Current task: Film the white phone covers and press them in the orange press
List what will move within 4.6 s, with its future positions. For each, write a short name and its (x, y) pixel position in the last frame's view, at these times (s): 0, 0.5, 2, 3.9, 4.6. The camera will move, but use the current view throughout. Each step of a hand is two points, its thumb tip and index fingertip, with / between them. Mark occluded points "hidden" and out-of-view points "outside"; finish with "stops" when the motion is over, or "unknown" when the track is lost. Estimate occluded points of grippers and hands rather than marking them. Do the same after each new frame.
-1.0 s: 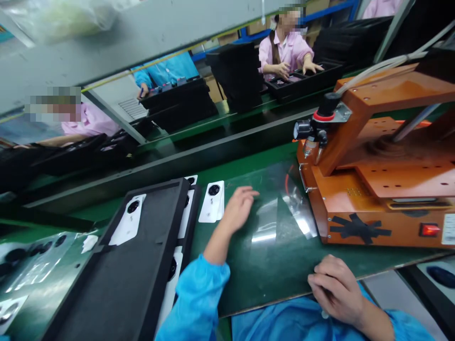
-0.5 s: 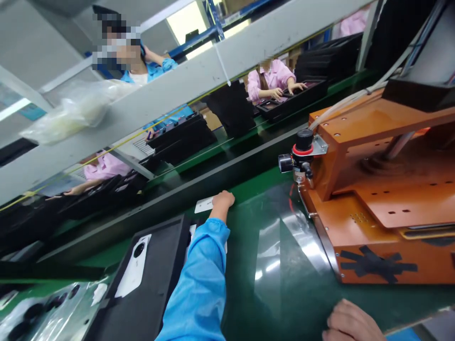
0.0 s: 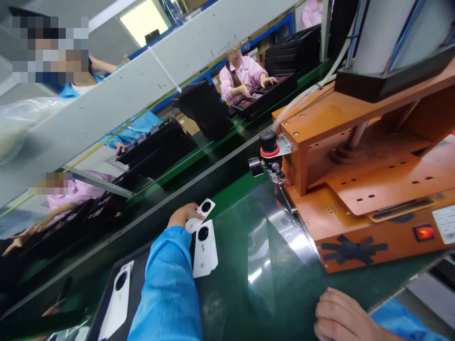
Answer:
white phone cover with round black camera ring: (201, 214) (206, 207) (269, 308) outside (377, 192)
white phone cover with round black camera ring: hidden hidden hidden (422, 200) outside
left hand: (203, 211)/(200, 209) (202, 205)/(195, 194) outside/(272, 322) outside/(417, 171) outside
right hand: (327, 325)/(319, 336) outside (249, 283)/(253, 288) outside (391, 208)/(364, 199)

